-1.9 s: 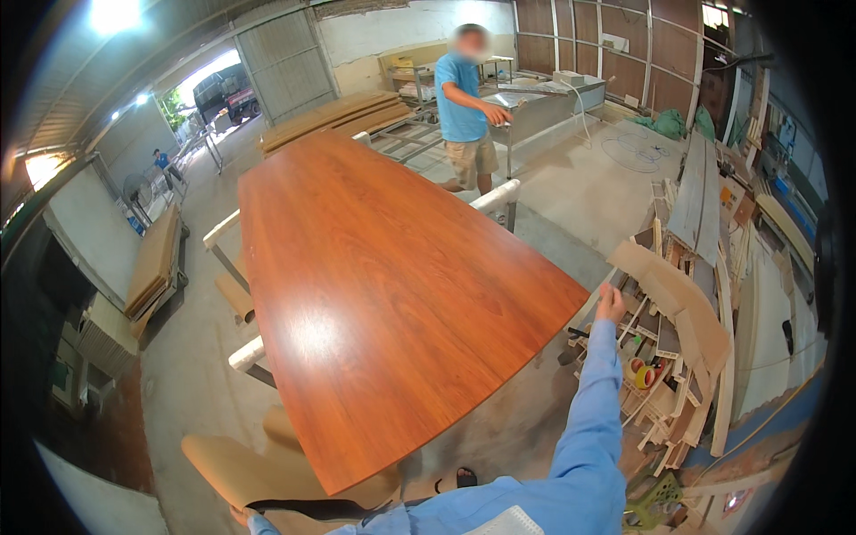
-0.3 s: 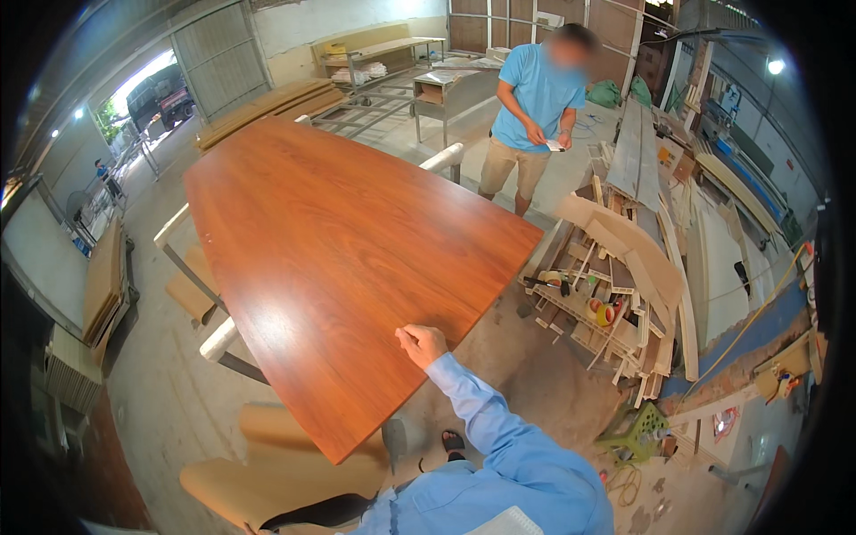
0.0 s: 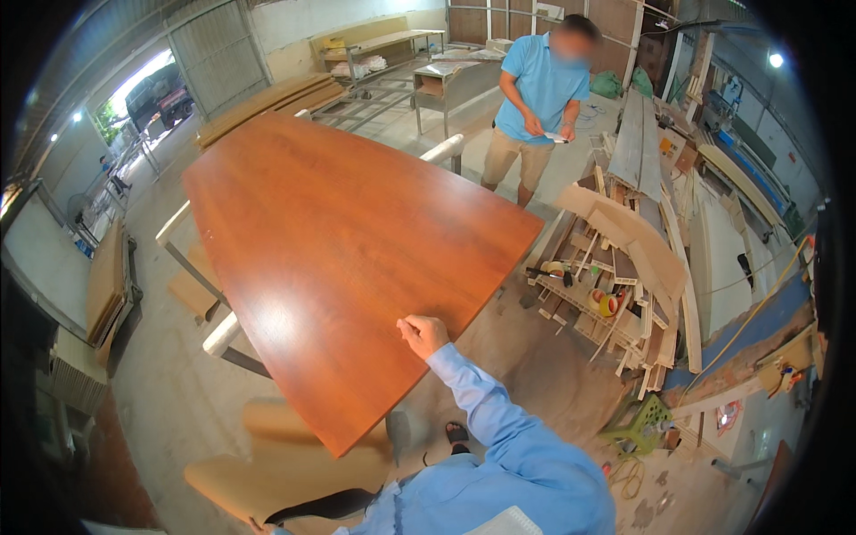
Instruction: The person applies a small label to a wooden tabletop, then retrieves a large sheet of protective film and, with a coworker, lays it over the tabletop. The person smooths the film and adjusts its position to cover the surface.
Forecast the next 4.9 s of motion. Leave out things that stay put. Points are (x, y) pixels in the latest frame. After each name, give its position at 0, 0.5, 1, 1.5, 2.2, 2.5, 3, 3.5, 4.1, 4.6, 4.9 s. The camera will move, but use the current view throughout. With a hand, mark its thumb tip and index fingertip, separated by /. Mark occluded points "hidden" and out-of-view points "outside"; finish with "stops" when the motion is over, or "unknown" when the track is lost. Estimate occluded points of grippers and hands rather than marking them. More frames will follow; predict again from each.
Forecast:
small white paper label: hidden (528, 122) (528, 122) (528, 122) (528, 122) (528, 122) (535, 143) (437, 247) (344, 305) (322, 342) (384, 339)
large brown corrugated wrapping sheet: hidden hidden hidden hidden hidden hidden hidden (284, 479) (298, 475) stops
right hand: (402, 323)/(406, 327) (405, 316)/(406, 324) (524, 168)/(525, 174) (523, 154)/(522, 158) (509, 177)/(510, 187) (524, 174)/(521, 183) (524, 174)/(524, 178) (443, 288)/(447, 285) (418, 283)/(417, 281) (460, 247)/(442, 240) (477, 248)/(461, 242)

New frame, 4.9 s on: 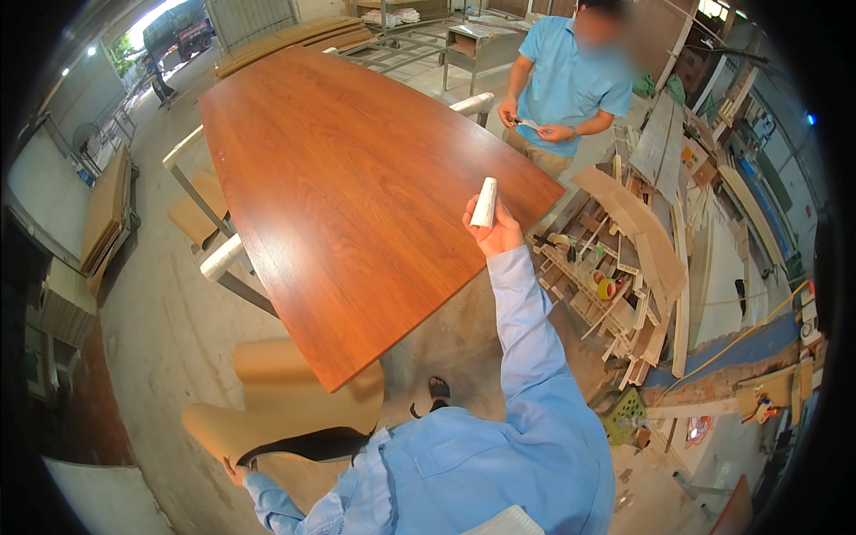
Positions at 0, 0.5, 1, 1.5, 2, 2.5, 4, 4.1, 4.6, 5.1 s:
small white paper label: (486, 202) (380, 301) (328, 506) (332, 500) (303, 513) (297, 517) (462, 244) (464, 243) (490, 212) (513, 199)
large brown corrugated wrapping sheet: (284, 408) (285, 410) (285, 407) (287, 410) (288, 409) (287, 412) (289, 437) (286, 441) (321, 446) (374, 425)
left hand: (237, 466)/(221, 457) (238, 464)/(222, 456) (238, 461)/(222, 452) (234, 459)/(222, 453) (234, 463)/(221, 455) (235, 461)/(221, 454) (254, 499)/(239, 493) (262, 509)/(246, 503) outside outside
right hand: (501, 198)/(485, 189) (378, 290)/(374, 286) (348, 516)/(314, 506) (348, 520)/(336, 507) outside/(312, 529) outside/(298, 533) (466, 243)/(451, 220) (466, 243)/(452, 223) (487, 205)/(481, 203) (498, 189)/(491, 189)

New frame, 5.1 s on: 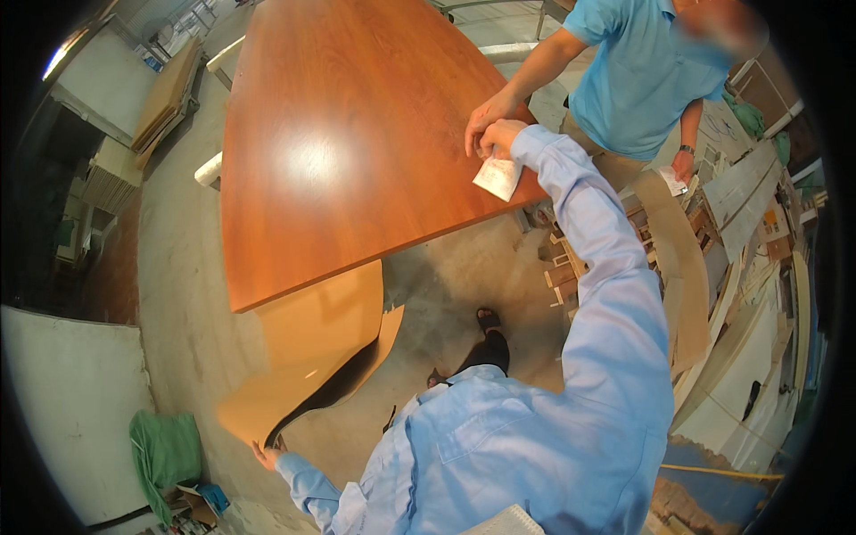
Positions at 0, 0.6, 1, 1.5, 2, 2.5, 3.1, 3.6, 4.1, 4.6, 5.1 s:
small white paper label: (499, 175) (648, 102) stops
large brown corrugated wrapping sheet: (310, 352) (332, 346) (338, 339) (351, 335) (360, 333) (373, 318) (363, 340) (370, 344) stops
left hand: (268, 449)/(250, 441) (293, 445)/(273, 437) (302, 428)/(285, 428) (308, 424)/(302, 426) (335, 424)/(323, 424) (339, 412)/(336, 415) (336, 420)/(332, 434) (346, 420)/(342, 440) stops
right hand: (499, 157)/(491, 155) (526, 147)/(528, 128) (595, 229)/(592, 226) (577, 198)/(571, 196) (568, 208)/(559, 208) (562, 224)/(565, 192) (547, 232)/(551, 192) (550, 235)/(550, 196) (553, 228)/(551, 195) (557, 221)/(551, 196) (559, 220)/(554, 194)

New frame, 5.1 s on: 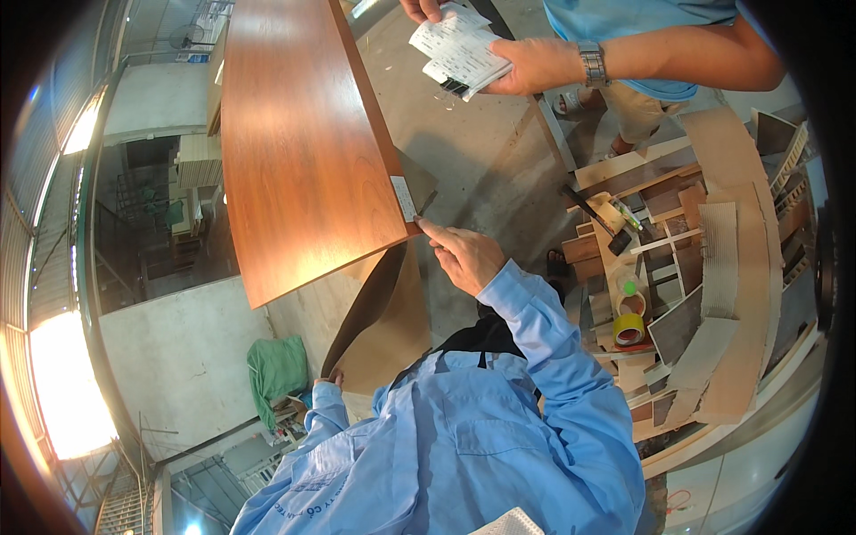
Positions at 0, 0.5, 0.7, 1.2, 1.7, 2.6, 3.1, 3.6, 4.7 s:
small white paper label: (448, 29) (448, 29) (448, 29) (448, 29) (448, 29) (448, 29) (448, 29) (448, 29) (301, 226)
left hand: (338, 370)/(336, 380) (342, 371)/(335, 381) (345, 373)/(336, 382) (345, 365)/(346, 370) (348, 368)/(351, 364) (374, 365)/(364, 363) (369, 368)/(358, 362) (371, 365)/(362, 361) (400, 360)/(387, 357)
right hand: (441, 249)/(422, 219) (435, 243)/(416, 209) (437, 249)/(417, 213) (420, 275)/(395, 233) (433, 268)/(404, 231) (444, 263)/(418, 223) (437, 263)/(409, 222) (407, 258)/(379, 227) (360, 251)/(328, 215)

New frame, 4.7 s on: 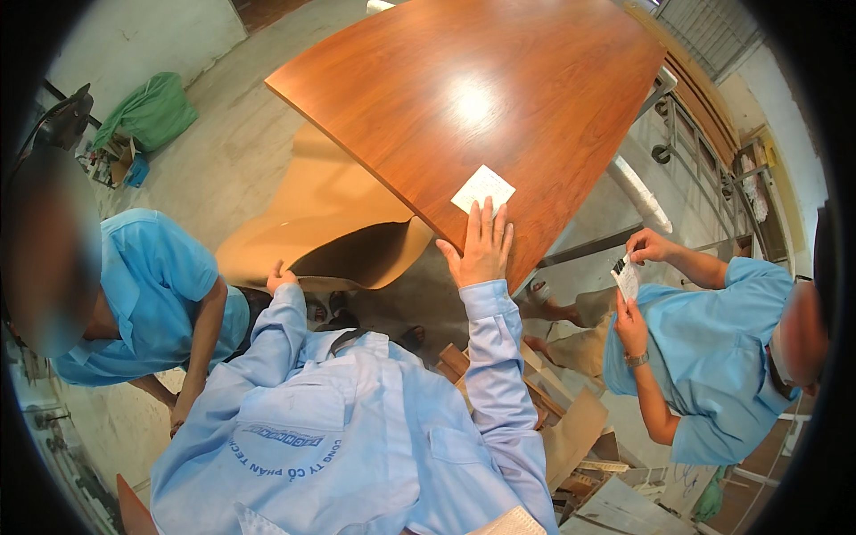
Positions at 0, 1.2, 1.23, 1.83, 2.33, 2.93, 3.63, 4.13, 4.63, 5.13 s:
small white paper label: (483, 194) (484, 199) (481, 198) (470, 211) stops
large brown corrugated wrapping sheet: (324, 227) (332, 235) (332, 233) (328, 226) (330, 224) (342, 231) (341, 221) (337, 216) stops
left hand: (288, 275)/(279, 259) (288, 278)/(279, 262) (288, 277)/(280, 260) (288, 276)/(279, 260) (286, 276)/(280, 261) (262, 258)/(260, 245) (262, 240)/(261, 233) (272, 246)/(264, 238) (276, 253)/(269, 243) (280, 253)/(276, 244)
right hand: (449, 239)/(482, 204) (445, 239)/(473, 211) (443, 235)/(473, 206) (438, 260)/(462, 221) (438, 256)/(461, 220) (503, 298)/(517, 279) (498, 299)/(509, 282) (502, 302)/(514, 283) (506, 303)/(515, 285) (505, 298)/(515, 277)

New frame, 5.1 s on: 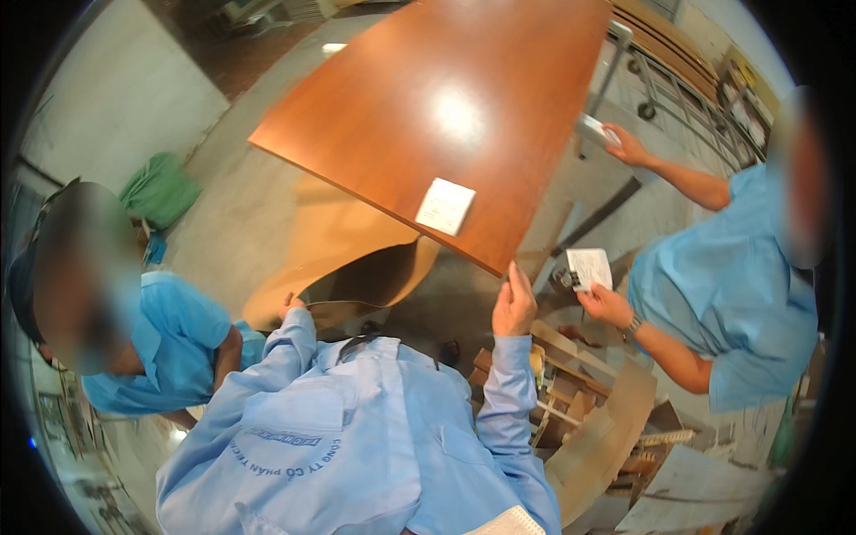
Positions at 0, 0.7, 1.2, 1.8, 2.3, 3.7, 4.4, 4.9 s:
small white paper label: (444, 206) (444, 206) (444, 206) (445, 209) (375, 293) hidden hidden (183, 281)
large brown corrugated wrapping sheet: (344, 249) (325, 253) (333, 256) (331, 258) (318, 257) (346, 242) (279, 227) (230, 210)
left hand: (297, 295)/(292, 287) (315, 302)/(305, 292) (310, 311)/(301, 300) (306, 316)/(295, 303) (306, 296)/(297, 287) (269, 276)/(271, 265) (180, 217)/(181, 224) (123, 182)/(128, 178)
right hand: (508, 286)/(513, 262) (418, 262)/(409, 251) (408, 301)/(412, 298) (461, 209)/(471, 184) (384, 290)/(368, 273) (302, 394)/(304, 388) (259, 356)/(262, 353) (210, 219)/(206, 193)

